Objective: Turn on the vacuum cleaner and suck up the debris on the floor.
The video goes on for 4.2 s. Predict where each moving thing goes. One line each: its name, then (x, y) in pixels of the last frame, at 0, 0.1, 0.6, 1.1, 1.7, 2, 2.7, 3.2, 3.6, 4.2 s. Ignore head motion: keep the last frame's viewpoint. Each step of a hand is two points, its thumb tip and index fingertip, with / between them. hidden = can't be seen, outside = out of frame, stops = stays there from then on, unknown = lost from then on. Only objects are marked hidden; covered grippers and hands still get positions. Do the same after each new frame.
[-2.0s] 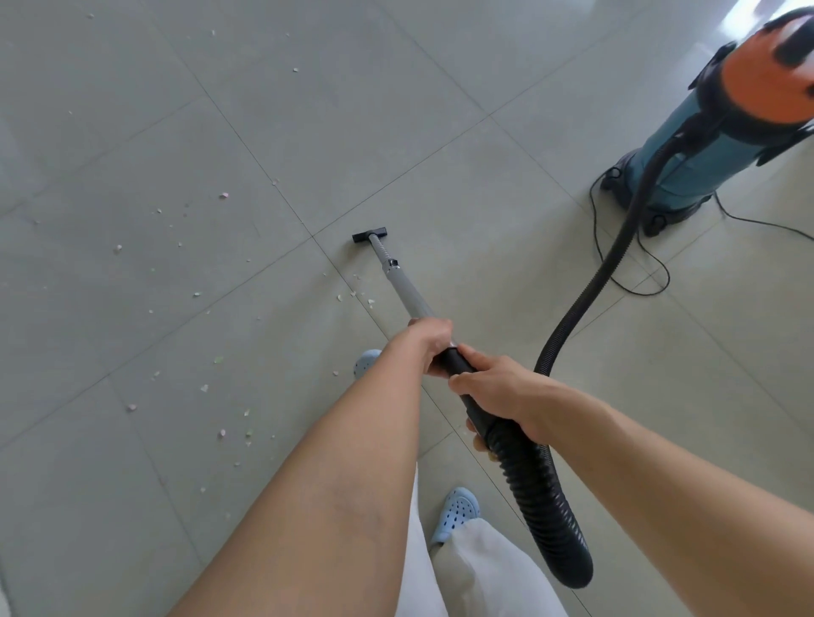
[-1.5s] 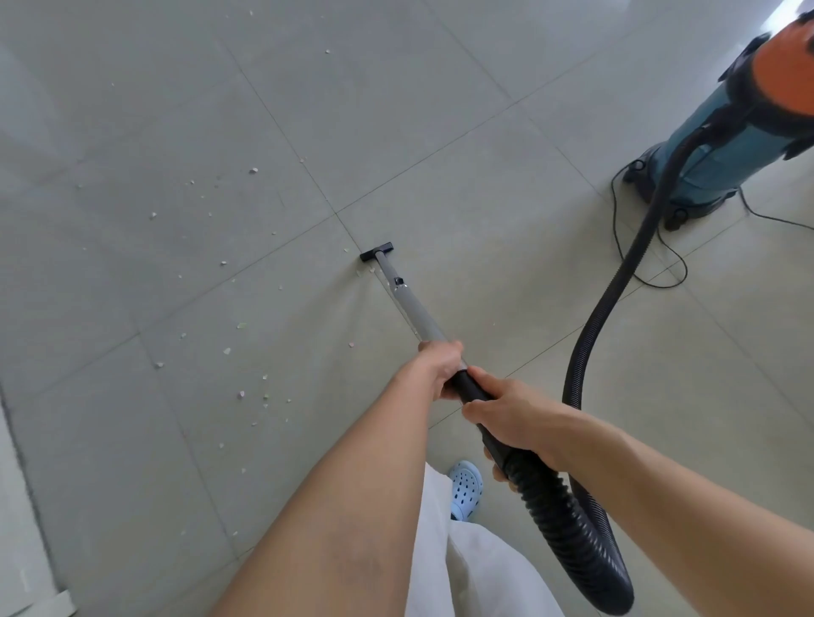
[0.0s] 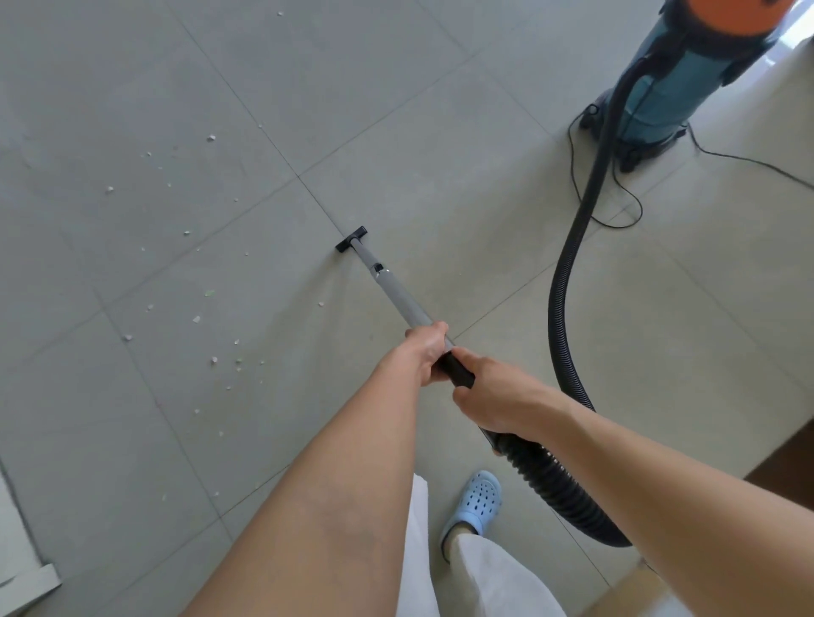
vacuum cleaner wand with black hose: (411, 312) (421, 320) (465, 364) (453, 327) (427, 230) (459, 237) (661, 277) (754, 286) (802, 288) (708, 306)
left hand: (445, 331)/(440, 340) (455, 339)/(451, 347) (497, 378)/(504, 390) (487, 340)/(477, 352) (456, 252)/(452, 261) (487, 257)/(478, 273) (676, 287)/(671, 300) (764, 294)/(760, 306) (808, 299)/(809, 310) (724, 303)/(707, 319)
right hand: (466, 387)/(442, 354) (480, 400)/(455, 365) (543, 449)/(511, 415) (531, 402)/(497, 371) (496, 269)/(470, 252) (547, 271)/(515, 260) outside/(758, 292) outside outside outside

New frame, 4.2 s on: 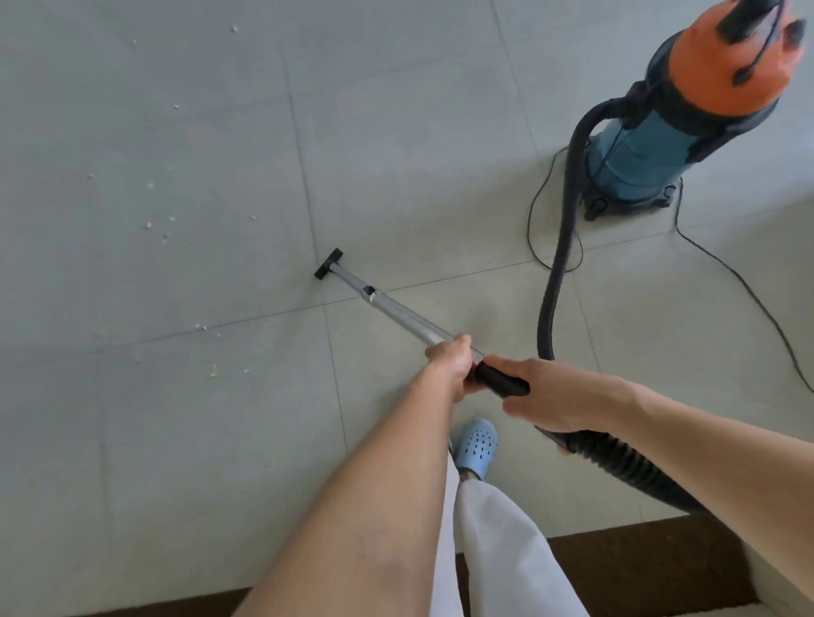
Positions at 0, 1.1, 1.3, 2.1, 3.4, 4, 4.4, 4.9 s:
vacuum cleaner wand with black hose: (421, 327) (364, 333) (423, 349) (494, 411) (271, 420) (209, 411) (265, 419) (352, 431)
left hand: (469, 341)/(462, 352) (407, 333)/(408, 345) (465, 346)/(463, 355) (537, 385)/(531, 386) (318, 401)/(327, 408) (258, 395)/(269, 398) (309, 403)/(318, 409) (396, 406)/(394, 415)
right hand: (514, 396)/(473, 368) (451, 369)/(419, 349) (531, 387)/(491, 369) (649, 455)/(579, 419) (349, 441)/(309, 425) (281, 432)/(251, 419) (342, 447)/(308, 428) (453, 462)/(408, 438)

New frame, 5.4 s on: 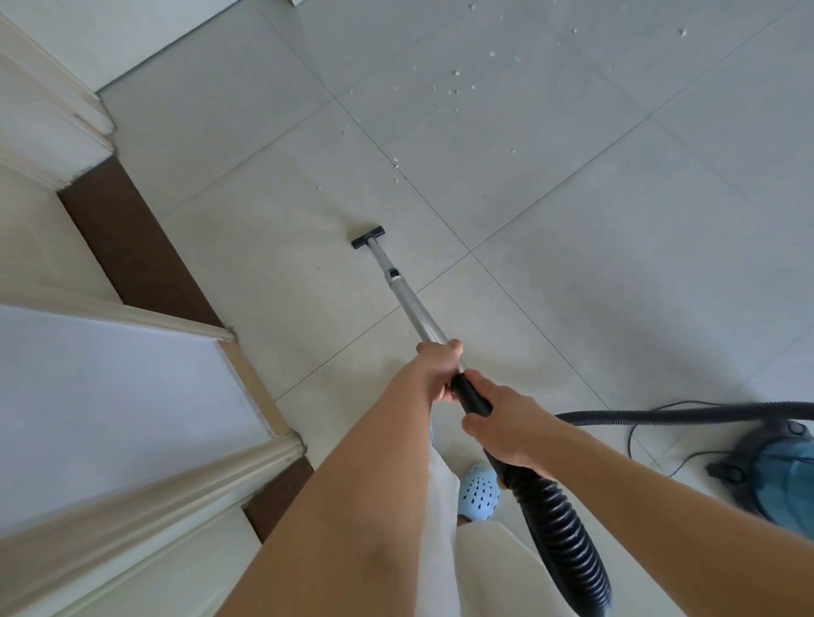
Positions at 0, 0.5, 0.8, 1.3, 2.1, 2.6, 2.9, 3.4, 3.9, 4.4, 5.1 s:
vacuum cleaner wand with black hose: (424, 323) (364, 232) (341, 177) (337, 101) (390, 139) (432, 199) (458, 231) (464, 221) (422, 127) (385, 58) outside
left hand: (457, 349)/(449, 358) (395, 259)/(388, 273) (370, 209)/(364, 222) (363, 137)/(361, 153) (414, 178)/(409, 196) (453, 238)/(449, 250) (479, 271)/(474, 285) (489, 258)/(481, 273) (446, 166)/(439, 184) (407, 99)/(400, 121) (389, 36)/(388, 42)
right hand: (471, 418)/(457, 368) (399, 291)/(388, 257) (361, 225)/(359, 195) (351, 139)/(351, 113) (405, 186)/(406, 159) (453, 267)/(449, 231) (488, 311)/(479, 269) (499, 290)/(487, 263) (449, 169)/(440, 150) (404, 86)/(401, 66) (385, 29)/(381, 18)

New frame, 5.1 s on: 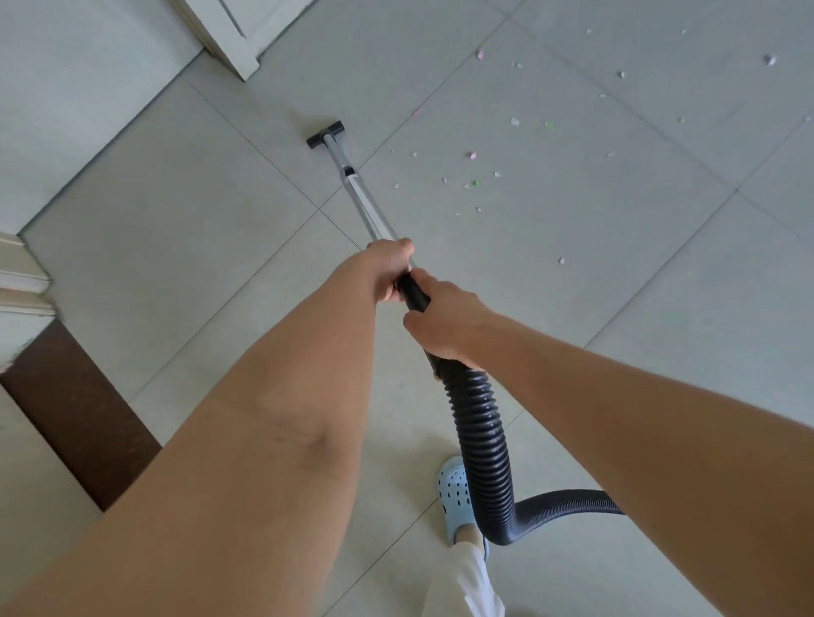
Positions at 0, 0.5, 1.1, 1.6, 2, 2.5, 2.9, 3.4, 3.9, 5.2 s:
vacuum cleaner wand with black hose: (378, 226) (353, 236) (469, 294) (520, 345) (543, 395) (630, 491) (650, 479) (590, 314) (532, 181) (682, 322)
left hand: (408, 251)/(409, 264) (388, 259)/(389, 270) (495, 314)/(498, 328) (542, 363)/(536, 372) (564, 408)/(559, 413) (648, 506)/(625, 494) (662, 494)/(636, 486) (607, 347)/(581, 351) (550, 221)/(527, 237) (684, 356)/(655, 364)
right hand: (419, 320)/(403, 274) (397, 330)/(378, 285) (529, 412)/(503, 348) (572, 489)/(550, 414) (613, 563)/(588, 481) outside/(703, 610) outside/(725, 588) (679, 461)/(647, 387) (591, 286)/(573, 228) (780, 496)/(738, 408)

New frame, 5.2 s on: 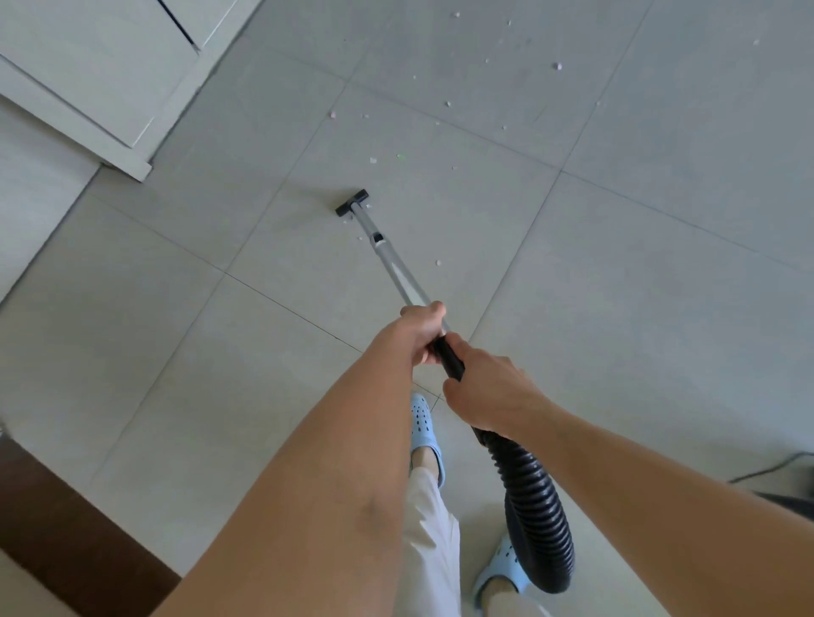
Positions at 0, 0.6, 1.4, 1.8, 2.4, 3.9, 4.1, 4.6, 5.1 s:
vacuum cleaner wand with black hose: (410, 288) (424, 355) (528, 440) (579, 466) (567, 392) (485, 191) (479, 218) (443, 218) (395, 135)
left hand: (440, 312)/(437, 324) (455, 372)/(452, 386) (556, 454)/(554, 463) (604, 488)/(599, 497) (590, 420)/(576, 430) (505, 233)/(496, 254) (500, 257)/(489, 275) (468, 254)/(463, 268) (422, 171)/(417, 192)
right hand: (459, 388)/(439, 337) (469, 477)/(457, 417) (610, 595)/(576, 528) outside/(629, 568) (641, 550)/(609, 481) (509, 283)/(504, 231) (513, 309)/(502, 260) (487, 305)/(469, 254) (425, 198)/(414, 162)

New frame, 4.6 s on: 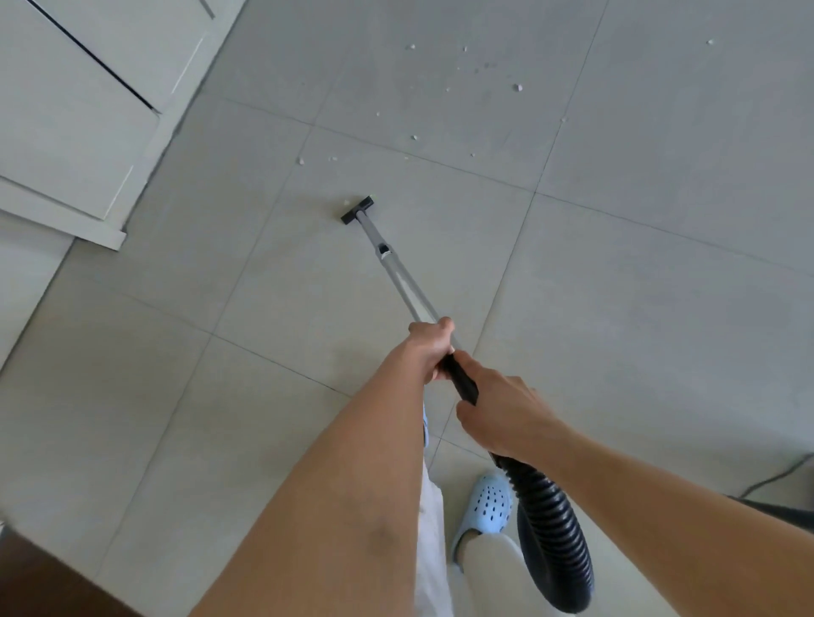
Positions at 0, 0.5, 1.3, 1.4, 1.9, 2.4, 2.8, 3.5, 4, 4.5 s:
vacuum cleaner wand with black hose: (416, 302) (358, 218) (318, 145) (312, 139) (294, 130) (332, 165) (325, 210) (377, 281) (327, 166) (298, 75)
left hand: (447, 327)/(444, 338) (391, 245)/(389, 262) (351, 171)/(336, 186) (345, 165)/(333, 178) (329, 154)/(336, 173) (364, 194)/(366, 213) (361, 237)/(363, 253) (420, 310)/(415, 317) (361, 199)/(360, 210) (327, 109)/(327, 132)
right hand: (469, 404)/(445, 345) (394, 294)/(378, 252) (338, 201)/(342, 173) (331, 193)/(338, 167) (318, 173)/(312, 150) (350, 227)/(348, 195) (342, 276)/(343, 241) (415, 372)/(400, 333) (346, 219)/(340, 197) (307, 113)/(305, 87)

